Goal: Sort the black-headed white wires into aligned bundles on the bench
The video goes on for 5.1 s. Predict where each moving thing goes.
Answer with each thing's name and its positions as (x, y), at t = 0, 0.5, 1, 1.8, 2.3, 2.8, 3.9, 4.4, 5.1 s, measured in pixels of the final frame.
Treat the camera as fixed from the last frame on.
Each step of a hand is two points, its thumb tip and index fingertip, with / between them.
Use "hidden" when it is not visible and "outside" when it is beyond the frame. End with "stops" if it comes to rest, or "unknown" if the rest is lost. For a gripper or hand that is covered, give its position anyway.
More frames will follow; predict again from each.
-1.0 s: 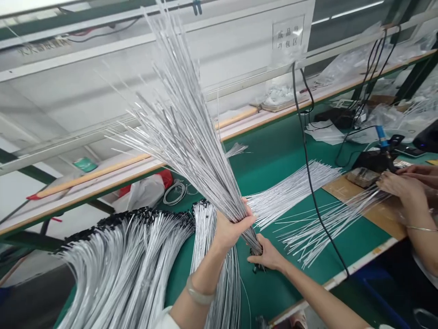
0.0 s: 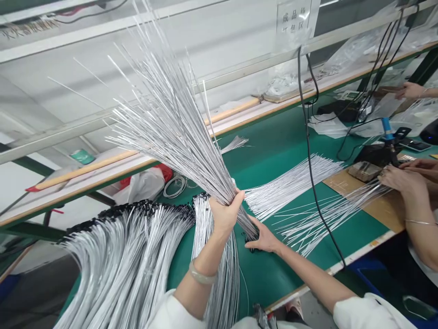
bundle of black-headed white wires: (207, 168) (209, 170) (215, 173) (219, 183) (219, 184) (212, 177) (213, 177) (212, 180) (222, 182)
left hand: (243, 192)/(240, 191) (241, 189)/(238, 186) (251, 202)/(244, 190) (251, 214)/(241, 180) (256, 222)/(243, 182) (248, 200)/(238, 186) (246, 195)/(238, 186) (246, 196)/(237, 187) (253, 197)/(243, 187)
right hand: (245, 246)/(244, 213) (241, 233)/(240, 226) (243, 240)/(244, 231) (241, 239)/(244, 233) (243, 235)/(241, 233) unknown

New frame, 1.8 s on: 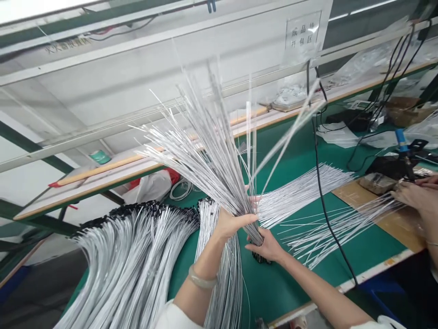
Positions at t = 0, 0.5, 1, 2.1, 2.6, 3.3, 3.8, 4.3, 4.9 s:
bundle of black-headed white wires: (226, 187) (226, 188) (220, 181) (221, 181) (220, 185) (229, 187) (228, 188) (210, 189) (202, 195)
left hand: (258, 220)/(249, 185) (262, 228)/(250, 188) (255, 205)/(245, 191) (253, 201)/(245, 191) (253, 201)/(244, 193) (260, 203)/(250, 193) (260, 205)/(250, 193) (253, 209)/(243, 196) (248, 216)/(244, 204)

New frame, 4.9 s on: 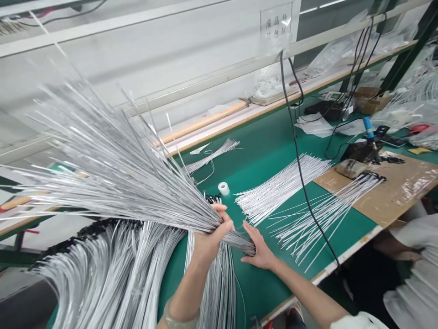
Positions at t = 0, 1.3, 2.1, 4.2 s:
bundle of black-headed white wires: (183, 203) (207, 190) (195, 194) (181, 230)
left hand: (231, 222)/(226, 209) (241, 211)/(232, 198) (240, 213)/(230, 201) (197, 236)/(199, 250)
right hand: (241, 261)/(244, 225) (245, 258)/(246, 250) (265, 274)/(262, 234) (233, 269)/(221, 243)

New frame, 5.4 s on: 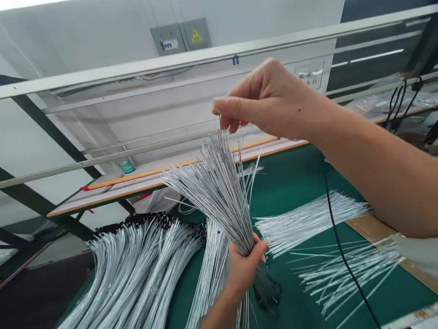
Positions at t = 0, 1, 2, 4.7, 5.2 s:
bundle of black-headed white wires: (237, 230) (226, 231) (239, 239) (185, 316) (209, 287)
left hand: (265, 239)/(261, 247) (250, 234)/(246, 248) (263, 242)/(257, 247) outside unknown
right hand: (215, 108)/(233, 134) (281, 193)/(266, 177) (190, 113)/(179, 138) (231, 250)/(234, 258) (234, 234)/(235, 251)

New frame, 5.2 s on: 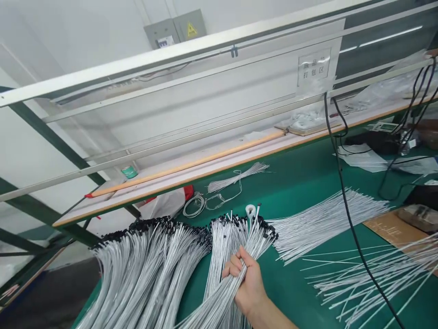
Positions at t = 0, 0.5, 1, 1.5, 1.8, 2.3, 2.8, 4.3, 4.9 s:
bundle of black-headed white wires: (216, 306) (225, 300) (271, 278) (284, 278) (291, 279) (292, 282) (281, 281) (279, 281) (278, 279)
right hand: (241, 244)/(243, 264) (239, 247)/(238, 277) (253, 276)/(255, 301) (328, 237)/(310, 227) (317, 246)/(292, 229) (306, 239)/(288, 208) (312, 252)/(318, 252) (303, 251)/(303, 231) (303, 249)/(296, 246)

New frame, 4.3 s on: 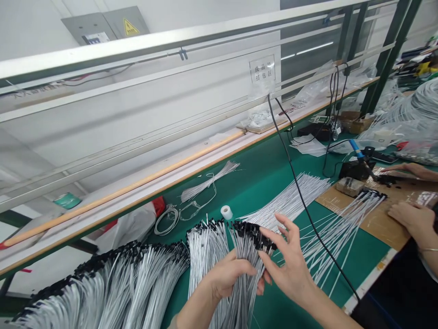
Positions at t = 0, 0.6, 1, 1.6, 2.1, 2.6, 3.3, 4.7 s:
bundle of black-headed white wires: (245, 285) (246, 283) (245, 282) (244, 277) (243, 277) (243, 277) (242, 275) (231, 292)
left hand: (257, 272)/(264, 277) (258, 270)/(264, 272) (258, 267)/(263, 264) (256, 263)/(262, 261) (257, 265)/(263, 265) (255, 261)/(260, 261) (256, 259)/(258, 251) (259, 255)/(255, 240)
right hand: (265, 248)/(262, 228) (265, 245)/(260, 244) (263, 242)/(260, 244) (265, 232)/(259, 234) (261, 238)/(255, 234) (260, 235)/(252, 235) (255, 235)/(255, 241) (237, 237)/(235, 239)

